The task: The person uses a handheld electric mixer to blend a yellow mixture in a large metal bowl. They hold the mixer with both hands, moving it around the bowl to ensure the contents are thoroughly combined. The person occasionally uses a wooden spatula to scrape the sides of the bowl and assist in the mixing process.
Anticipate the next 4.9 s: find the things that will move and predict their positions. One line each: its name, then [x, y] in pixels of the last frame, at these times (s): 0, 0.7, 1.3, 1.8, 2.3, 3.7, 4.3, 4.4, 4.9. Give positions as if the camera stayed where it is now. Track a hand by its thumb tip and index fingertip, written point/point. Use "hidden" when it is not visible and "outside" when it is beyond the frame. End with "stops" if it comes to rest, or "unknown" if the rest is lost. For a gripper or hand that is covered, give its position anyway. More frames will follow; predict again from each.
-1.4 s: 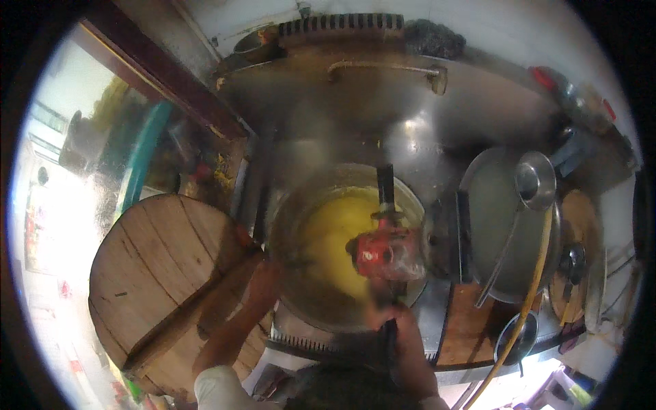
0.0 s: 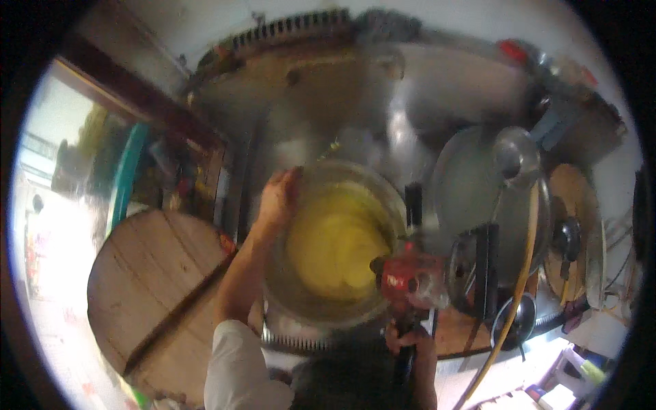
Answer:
red handheld electric mixer: [418, 281] [377, 232] [403, 242] [383, 268] [361, 224] [312, 280] [329, 267] [348, 268] [318, 292]
left hand: [297, 189]/[299, 173] [274, 320]/[283, 309] [264, 265]/[259, 255] [274, 265]/[273, 251] [277, 304]/[282, 296] [287, 203]/[285, 202] [333, 195]/[332, 202] [340, 195]/[341, 199] [283, 215]/[282, 223]
right hand: [405, 343]/[396, 324] [369, 295]/[359, 277] [396, 313]/[388, 293] [384, 335]/[369, 319] [361, 293]/[351, 275] [337, 317]/[333, 306] [339, 346]/[339, 340] [347, 347]/[346, 343] [337, 331]/[334, 319]

